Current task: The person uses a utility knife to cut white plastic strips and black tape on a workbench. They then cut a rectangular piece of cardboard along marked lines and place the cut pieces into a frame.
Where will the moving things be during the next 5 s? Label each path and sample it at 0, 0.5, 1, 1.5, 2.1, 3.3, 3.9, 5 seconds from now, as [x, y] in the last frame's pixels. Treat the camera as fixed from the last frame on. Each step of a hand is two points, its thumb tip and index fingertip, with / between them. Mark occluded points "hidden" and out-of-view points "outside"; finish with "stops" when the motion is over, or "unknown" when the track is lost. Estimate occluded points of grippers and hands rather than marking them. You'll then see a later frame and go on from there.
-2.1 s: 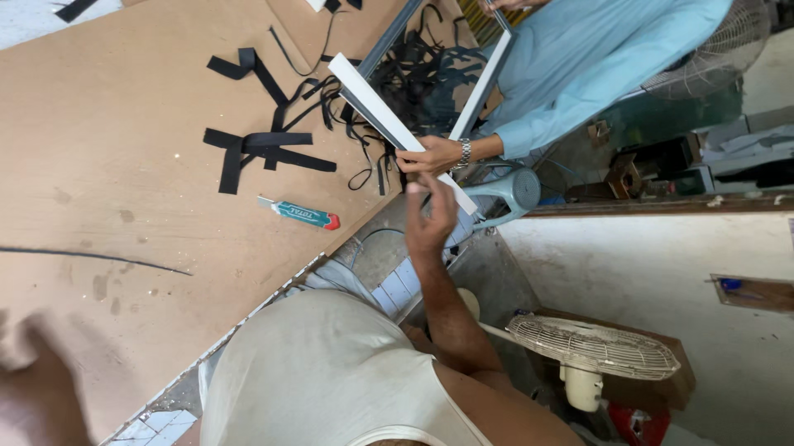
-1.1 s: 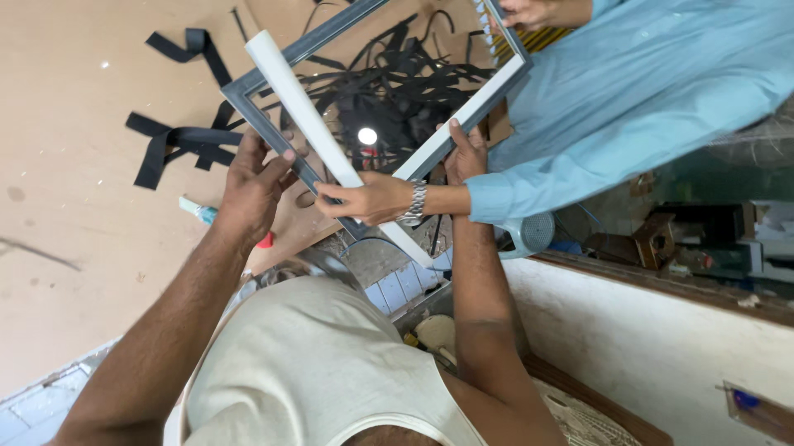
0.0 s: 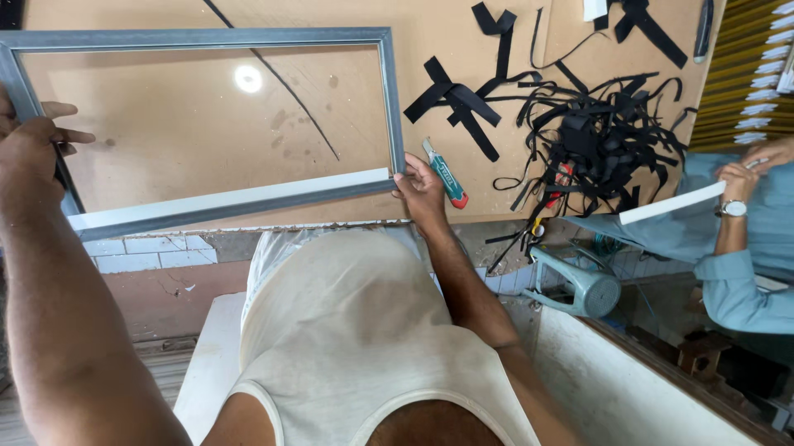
left hand: [56, 126]/[41, 84] [76, 164]/[52, 143] [134, 219]/[110, 208] [135, 227]/[100, 211] [92, 217]/[53, 195] [11, 203]/[52, 182] [46, 197]/[66, 190] [20, 192]/[60, 190]
right hand: [397, 173]/[401, 151] [440, 181]/[454, 161] [367, 209]/[376, 184] [369, 207]/[381, 181] [412, 193]/[413, 169] [401, 190]/[406, 200] [418, 177]/[424, 184] [465, 132]/[481, 122]

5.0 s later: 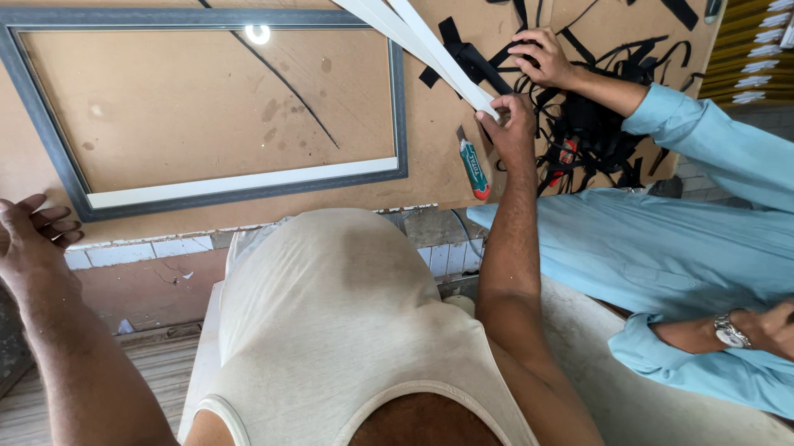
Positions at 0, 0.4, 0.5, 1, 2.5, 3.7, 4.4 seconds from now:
white plastic strip: [440, 56] [431, 15] [338, 42] [135, 137] [217, 118] [215, 116] [223, 111]
pair of white plastic strips: [387, 25] [387, 25] [387, 25] [387, 25] [387, 25] [387, 25] [367, 6]
left hand: outside/[41, 197] [120, 146]/[130, 145] [254, 137]/[268, 128] [80, 119]/[83, 115] [59, 147]/[51, 133] [33, 148]/[21, 135] [135, 139]/[126, 112]
right hand: [476, 110]/[493, 99] [492, 116]/[491, 112] [427, 145]/[426, 141] [403, 117]/[403, 109] [363, 151]/[379, 120] [367, 160]/[376, 157] [421, 78]/[433, 57]

